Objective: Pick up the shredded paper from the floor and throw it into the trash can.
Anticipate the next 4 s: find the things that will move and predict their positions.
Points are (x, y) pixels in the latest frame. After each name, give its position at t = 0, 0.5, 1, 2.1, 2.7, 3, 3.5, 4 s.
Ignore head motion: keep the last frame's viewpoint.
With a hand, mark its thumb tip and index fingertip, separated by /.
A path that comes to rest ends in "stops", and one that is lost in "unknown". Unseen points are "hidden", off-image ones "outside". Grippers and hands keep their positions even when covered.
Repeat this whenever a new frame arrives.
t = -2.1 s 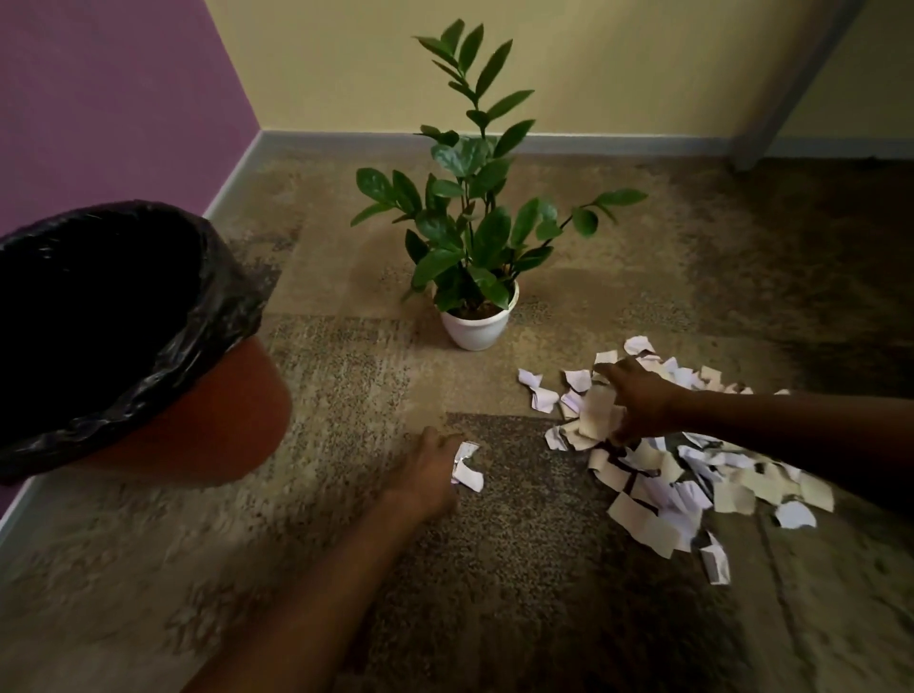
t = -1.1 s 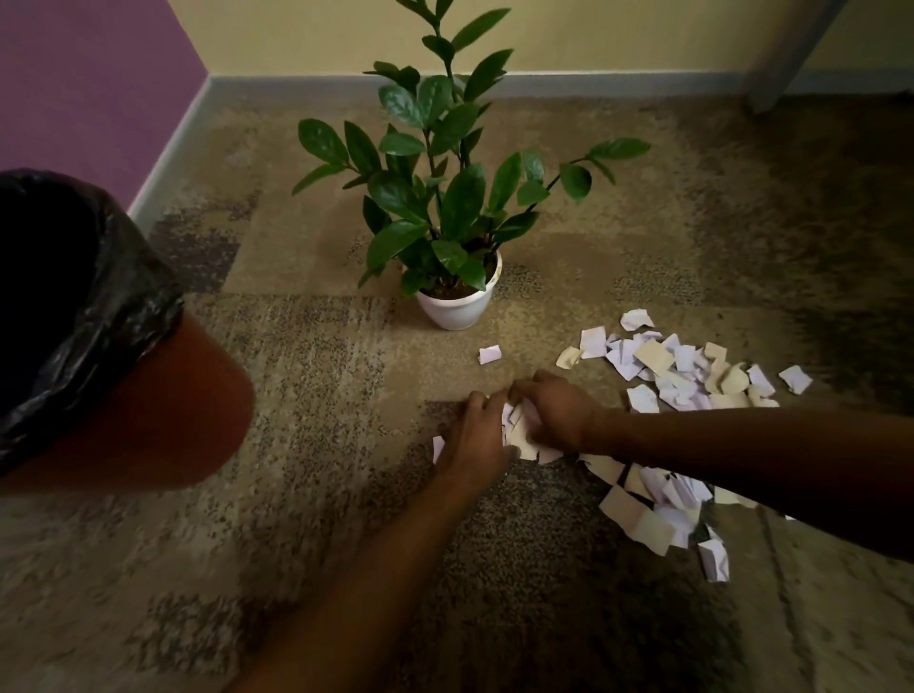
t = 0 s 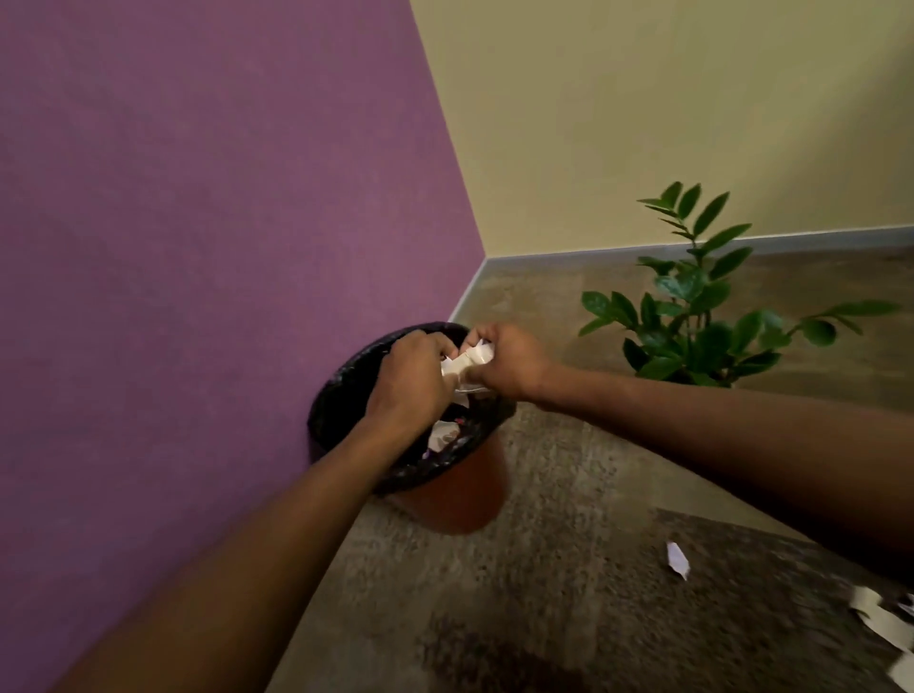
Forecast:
handful of torn paper scraps: (466, 363) (437, 425) hidden hidden hidden hidden hidden hidden
handful of torn paper scraps: hidden hidden hidden (903, 497) (897, 498) (813, 491) (790, 543) (658, 437)
left hand: (454, 379)/(453, 355) (409, 407)/(402, 366) (493, 392)/(484, 360) (677, 536)/(698, 483) (738, 520)/(737, 458) (784, 533)/(772, 469) (782, 546)/(778, 537) (635, 433)/(631, 439)
right hand: (463, 380)/(465, 357) (417, 397)/(415, 347) (505, 382)/(491, 353) outside/(889, 458) outside/(888, 458) (833, 524)/(806, 481) (807, 540)/(795, 532) (651, 449)/(664, 446)

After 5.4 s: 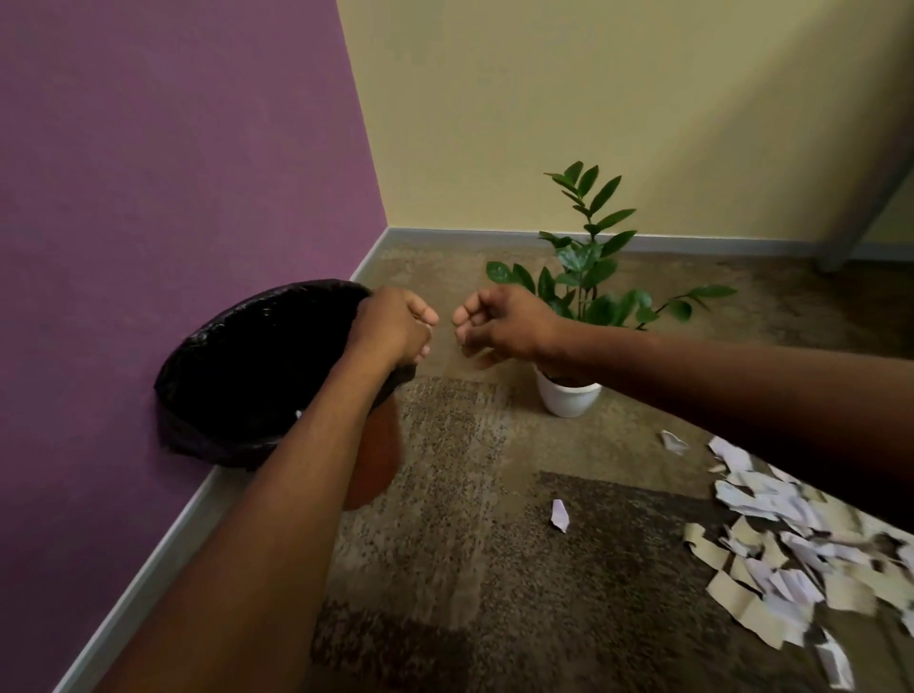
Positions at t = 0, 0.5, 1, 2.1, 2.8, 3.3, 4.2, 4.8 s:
handful of torn paper scraps: (764, 493) (755, 487) (746, 482) (674, 482) (615, 430) (468, 338) (323, 407) (323, 407)
left hand: (418, 332)/(431, 326) (555, 488)/(552, 456) (586, 523)/(581, 501) (686, 505)/(673, 456) (615, 427)/(605, 407) (457, 343)/(447, 329) (312, 342)/(265, 329) (544, 366)/(539, 364)
right hand: (467, 339)/(461, 326) (694, 490)/(665, 457) (790, 515)/(752, 438) (684, 495)/(686, 465) (645, 433)/(645, 429) (484, 348)/(492, 339) (312, 278)/(331, 301) (561, 396)/(559, 376)

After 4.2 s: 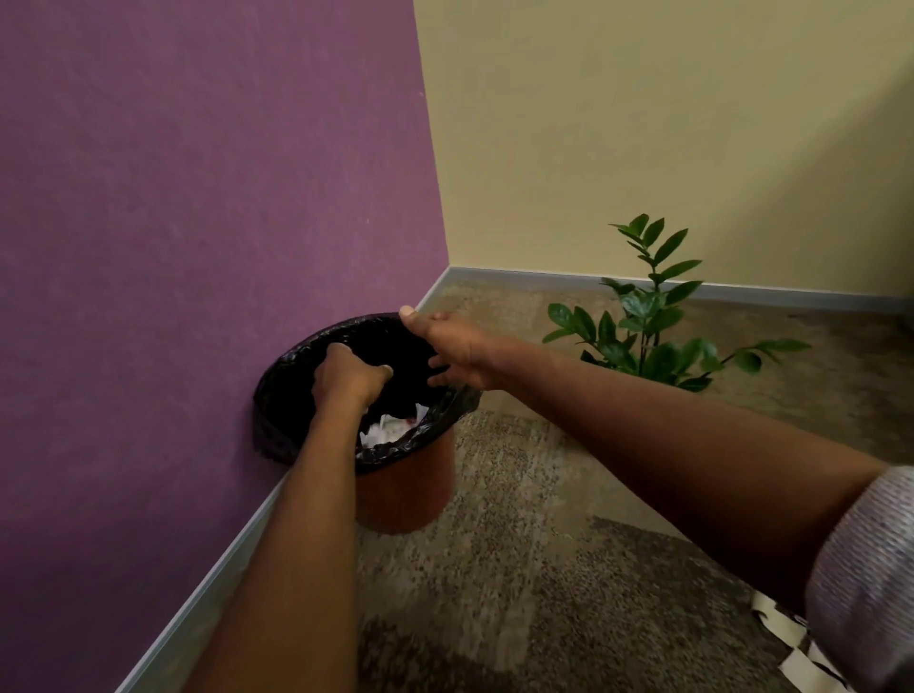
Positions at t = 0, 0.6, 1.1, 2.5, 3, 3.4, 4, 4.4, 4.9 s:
handful of torn paper scraps: hidden (868, 613) (859, 586) (817, 582) (776, 526) (650, 391) (390, 342) (385, 429) hidden
left hand: (389, 367)/(348, 354) (606, 406)/(601, 404) (729, 607)/(710, 521) (805, 589)/(798, 558) (747, 525)/(743, 509) (631, 396)/(625, 396) (369, 372)/(383, 363) (361, 377)/(372, 351) (495, 351)/(509, 333)
right hand: (399, 311)/(409, 332) (623, 438)/(621, 418) (864, 628)/(863, 557) (826, 602)/(819, 564) (785, 546)/(789, 525) (647, 415)/(654, 397) (386, 360)/(396, 333) (380, 362)/(397, 328) (511, 341)/(513, 328)

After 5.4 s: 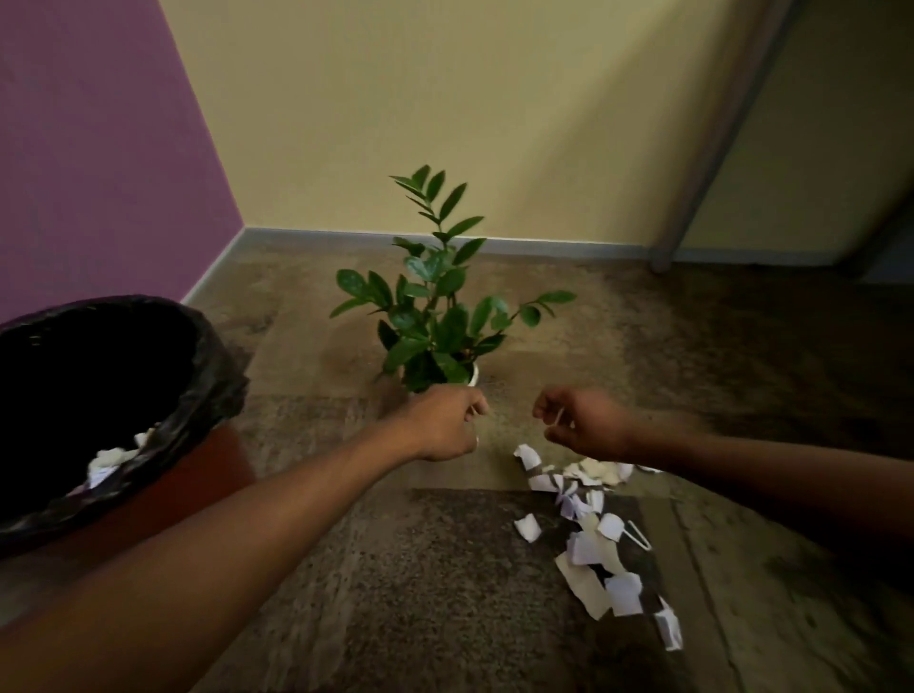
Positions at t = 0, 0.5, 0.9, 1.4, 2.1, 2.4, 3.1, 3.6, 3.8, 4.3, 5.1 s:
handful of torn paper scraps: (583, 483) (583, 483) (583, 483) (571, 481) (542, 521) (511, 481) (194, 354) (90, 462) (90, 462) hidden hidden
left hand: (477, 442)/(483, 408) (521, 508)/(529, 450) (514, 497)/(527, 435) (520, 506)/(540, 448) (542, 528)/(531, 501) (504, 490)/(496, 474) (168, 379)/(169, 363) (73, 388)/(67, 362) (108, 363)/(108, 344) (292, 350)/(282, 357) (387, 485)/(394, 445)
right hand: (549, 435)/(541, 417) (660, 482)/(666, 441) (682, 480)/(688, 458) (601, 492)/(586, 449) (540, 521)/(542, 509) (505, 480)/(511, 466) (174, 360)/(186, 352) (85, 355)/(113, 338) (96, 335)/(126, 313) (308, 331)/(305, 326) (596, 506)/(589, 462)

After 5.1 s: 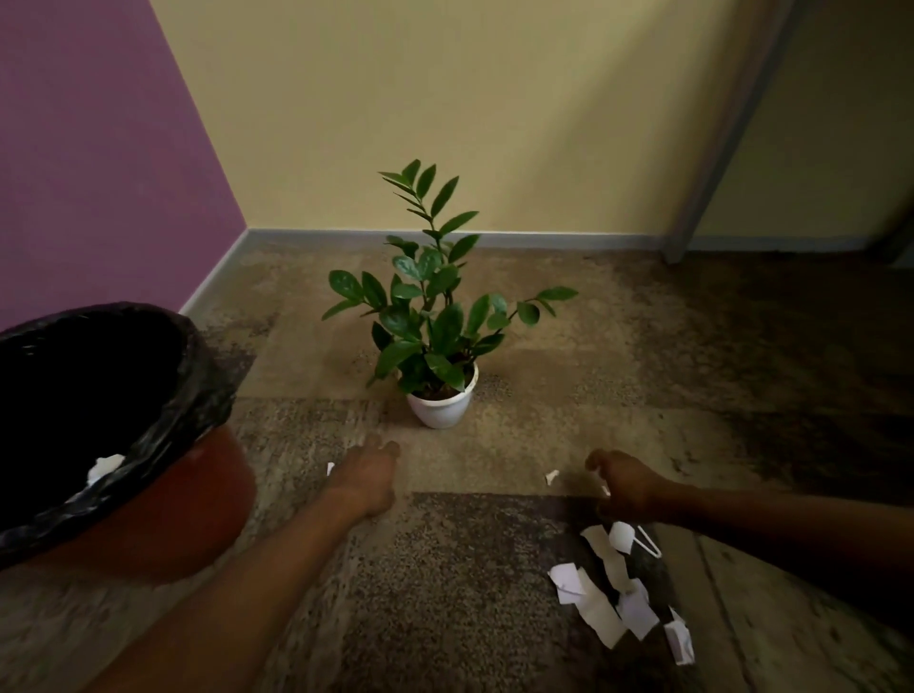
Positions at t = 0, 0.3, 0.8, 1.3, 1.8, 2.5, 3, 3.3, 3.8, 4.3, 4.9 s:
small white paper scraps: (330, 467) (331, 467) (399, 490) (524, 498) (480, 453) (69, 367) hidden hidden hidden hidden hidden
small wad of white paper: hidden hidden hidden hidden hidden hidden (562, 583) (562, 583) (562, 583) (594, 595) (535, 513)
bunch of cream and white paper strips: (611, 586) (611, 586) (611, 586) (611, 586) (611, 586) (611, 586) (611, 586) (611, 586) (611, 586) (620, 582) (538, 497)
left hand: (384, 491)/(391, 449) (356, 498)/(360, 455) (401, 490)/(404, 483) (525, 501)/(527, 491) (487, 466)/(483, 446) (72, 370)/(62, 353) (166, 364)/(176, 360) (370, 443)/(378, 439) (546, 610)/(544, 532) (602, 633)/(587, 530) (537, 517)/(517, 489)
right hand: (601, 512)/(594, 465) (617, 498)/(613, 457) (555, 488)/(547, 474) (568, 488)/(566, 491) (484, 457)/(490, 448) (103, 389)/(79, 363) (211, 375)/(185, 369) (436, 440)/(421, 440) (655, 627)/(637, 525) (659, 633)/(670, 543) (545, 503)/(549, 497)

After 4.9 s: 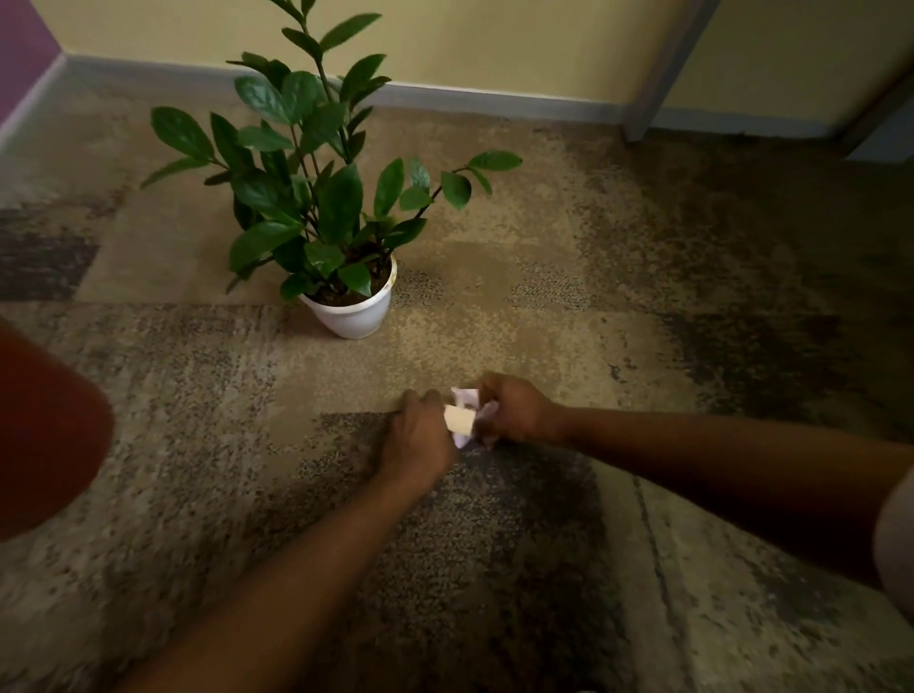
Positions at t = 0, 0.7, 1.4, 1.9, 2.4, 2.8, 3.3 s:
small wad of white paper: (460, 433) (399, 438) (416, 458) (407, 467) (380, 441) (117, 259) outside
bunch of cream and white paper strips: (464, 416) (440, 425) (426, 436) (417, 466) stops
left hand: (463, 436)/(442, 407) (369, 431)/(365, 408) (402, 456)/(401, 441) (409, 471)/(395, 474) (393, 458)/(379, 468) (152, 317)/(95, 296) outside
right hand: (472, 423)/(476, 416) (502, 427)/(487, 421) (452, 460)/(458, 458) (425, 465)/(424, 457) (386, 434)/(382, 433) (132, 279)/(139, 265) outside

